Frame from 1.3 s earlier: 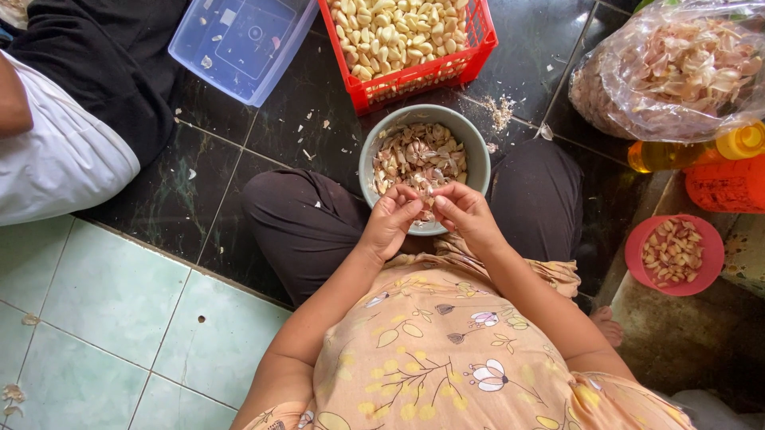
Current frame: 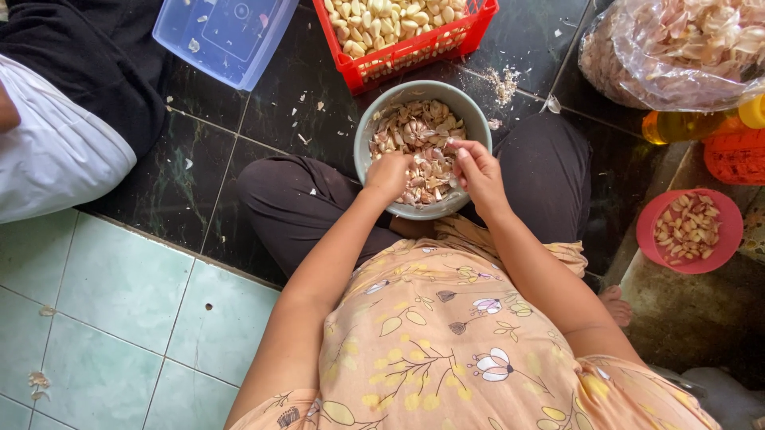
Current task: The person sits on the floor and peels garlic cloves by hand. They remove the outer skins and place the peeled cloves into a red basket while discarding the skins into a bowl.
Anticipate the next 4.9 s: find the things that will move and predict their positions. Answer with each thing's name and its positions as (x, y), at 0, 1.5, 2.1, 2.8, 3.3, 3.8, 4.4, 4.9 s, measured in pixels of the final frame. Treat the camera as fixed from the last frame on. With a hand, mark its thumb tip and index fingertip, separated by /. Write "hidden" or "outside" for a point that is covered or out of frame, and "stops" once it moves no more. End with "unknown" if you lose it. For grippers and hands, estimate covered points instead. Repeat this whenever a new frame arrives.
left hand: (408, 174)/(411, 171) (422, 183)/(417, 181) (424, 191)/(427, 184) (426, 184)/(421, 165) (425, 182)/(416, 163) (424, 180)/(412, 163) (426, 187)/(417, 171) (425, 185)/(418, 172)
right hand: (462, 151)/(450, 144) (430, 187)/(424, 172) (441, 176)/(437, 173) (442, 174)/(440, 165) (433, 180)/(427, 167) (433, 187)/(430, 164) (448, 166)/(442, 152) (452, 162)/(446, 149)

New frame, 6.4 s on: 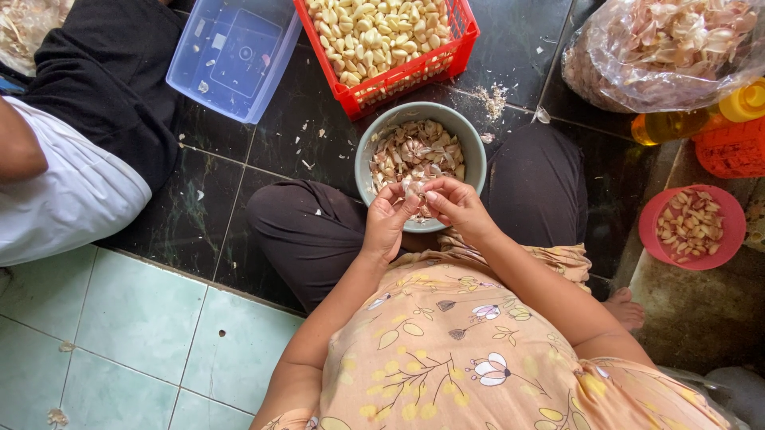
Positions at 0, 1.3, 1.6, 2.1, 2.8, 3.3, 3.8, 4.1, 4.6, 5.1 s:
small knife: hidden hidden hidden hidden hidden hidden hidden (449, 194) (444, 179) hidden
plump garlic clove: (415, 191) (410, 190) (408, 193) (410, 192) (413, 193) (413, 195) (389, 127) hidden hidden hidden
left hand: (417, 196)/(411, 188) (408, 194)/(407, 182) (406, 194)/(404, 182) (410, 196)/(406, 185) (417, 198)/(414, 181) (411, 194)/(410, 186) (393, 142)/(392, 127) (397, 163)/(398, 160) (392, 198)/(390, 196) (418, 194)/(413, 181)
right hand: (430, 192)/(424, 185) (431, 191)/(430, 180) (419, 201)/(412, 182) (433, 187)/(426, 172) (435, 181)/(429, 171) (431, 188)/(427, 181) (457, 187)/(458, 177) (449, 200)/(450, 182) (453, 186)/(458, 166) (443, 189)/(437, 176)

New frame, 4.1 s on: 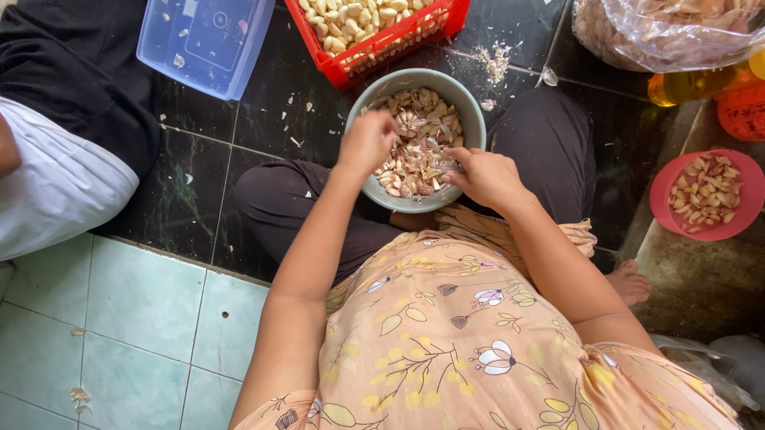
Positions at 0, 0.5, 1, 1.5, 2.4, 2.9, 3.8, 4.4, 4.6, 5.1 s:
small knife: (447, 166) (441, 151) hidden hidden hidden hidden hidden hidden hidden hidden
small garlic clove: hidden hidden (412, 162) (416, 173) (418, 181) (419, 181) (414, 185) (416, 186) (416, 183) (411, 180)
left hand: (392, 134)/(392, 130) (389, 170)/(387, 168) (413, 168)/(408, 154) (415, 176)/(403, 173) (426, 185)/(413, 193) (419, 184)/(417, 194) (412, 186)/(412, 193) (414, 186)/(407, 183) (412, 177)/(405, 170) (408, 179)/(404, 170)
right hand: (448, 173)/(448, 153) (451, 158)/(457, 135) (439, 163)/(433, 148) (428, 180)/(417, 166) (429, 184)/(425, 176) (429, 184)/(424, 178) (422, 184)/(417, 178) (426, 184)/(423, 182) (425, 180)/(422, 178) (443, 156)/(437, 145)

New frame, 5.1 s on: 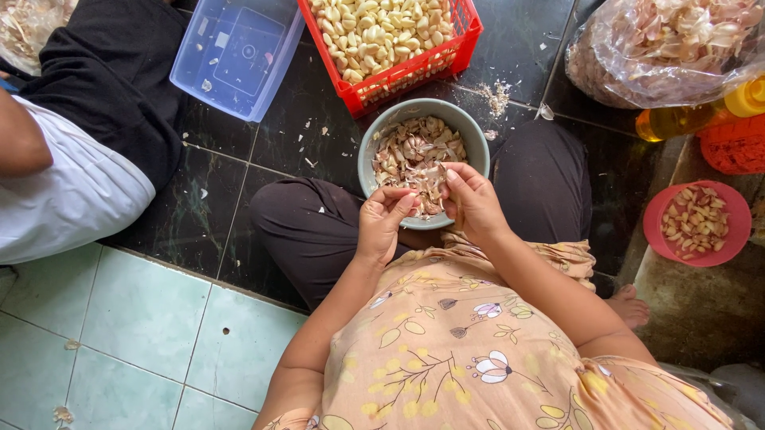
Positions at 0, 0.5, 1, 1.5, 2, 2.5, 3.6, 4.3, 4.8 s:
small knife: hidden hidden (470, 153) (429, 150) (442, 135) (445, 164) hidden (458, 158) (435, 170)
small garlic clove: (415, 199) (418, 196) (396, 170) hidden hidden hidden hidden hidden hidden
handful of garlic skins: hidden hidden hidden hidden (428, 153) (431, 163) (418, 173) (427, 171) (419, 175)
left hand: (413, 198)/(409, 190) (418, 201)/(410, 196) (400, 180)/(406, 171) (353, 130)/(354, 115) (366, 191)/(371, 183) (424, 189)/(416, 177) (400, 173)/(398, 171) (408, 174)/(417, 171) (412, 176)/(407, 176)
right hand: (445, 178)/(440, 167) (432, 194)/(425, 185) (459, 168)/(466, 161) (445, 149)/(437, 146) (427, 151)/(423, 153) (419, 175)/(431, 173) (421, 184)/(418, 178) (431, 167)/(433, 159) (418, 180)/(418, 172)

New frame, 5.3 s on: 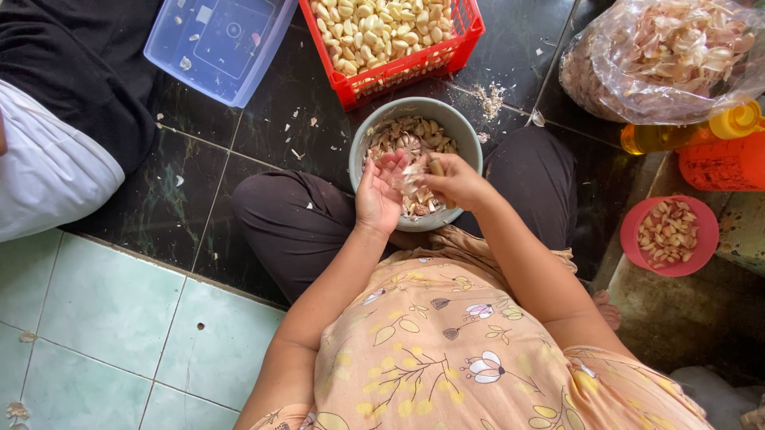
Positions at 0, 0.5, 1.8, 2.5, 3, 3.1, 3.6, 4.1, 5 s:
small knife: (436, 167) (435, 173) hidden (726, 27) hidden hidden hidden hidden hidden
slender garlic clove: hidden hidden hidden (394, 159) (410, 172) (406, 171) (409, 177) stops
left hand: (367, 157)/(390, 156) (360, 154)/(388, 144) (378, 151)/(372, 138) (394, 160)/(398, 157) (403, 175)/(395, 167) (400, 176)/(396, 171) (404, 178)/(398, 179) (409, 175)/(403, 174) (418, 183)/(413, 166)

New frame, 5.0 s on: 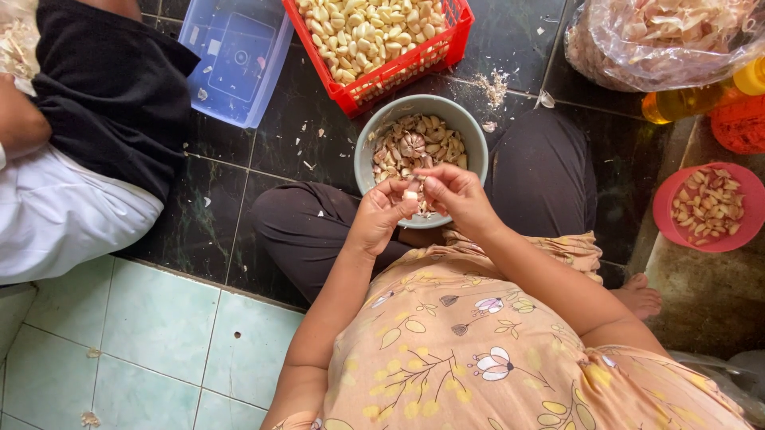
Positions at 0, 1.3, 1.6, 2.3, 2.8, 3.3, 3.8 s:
small knife: hidden hidden hidden hidden hidden (468, 198) (467, 176)
left hand: (417, 203)/(411, 185) (411, 196)/(401, 181) (415, 194)/(406, 175) (416, 196)/(406, 183) (415, 190)/(414, 172) (423, 150)/(425, 147) (427, 168)/(421, 157)
right hand: (428, 180)/(419, 169) (420, 197)/(409, 181) (429, 187)/(420, 180) (425, 184)/(414, 173) (462, 159)/(457, 146) (463, 159)/(459, 151) (440, 175)/(454, 146)

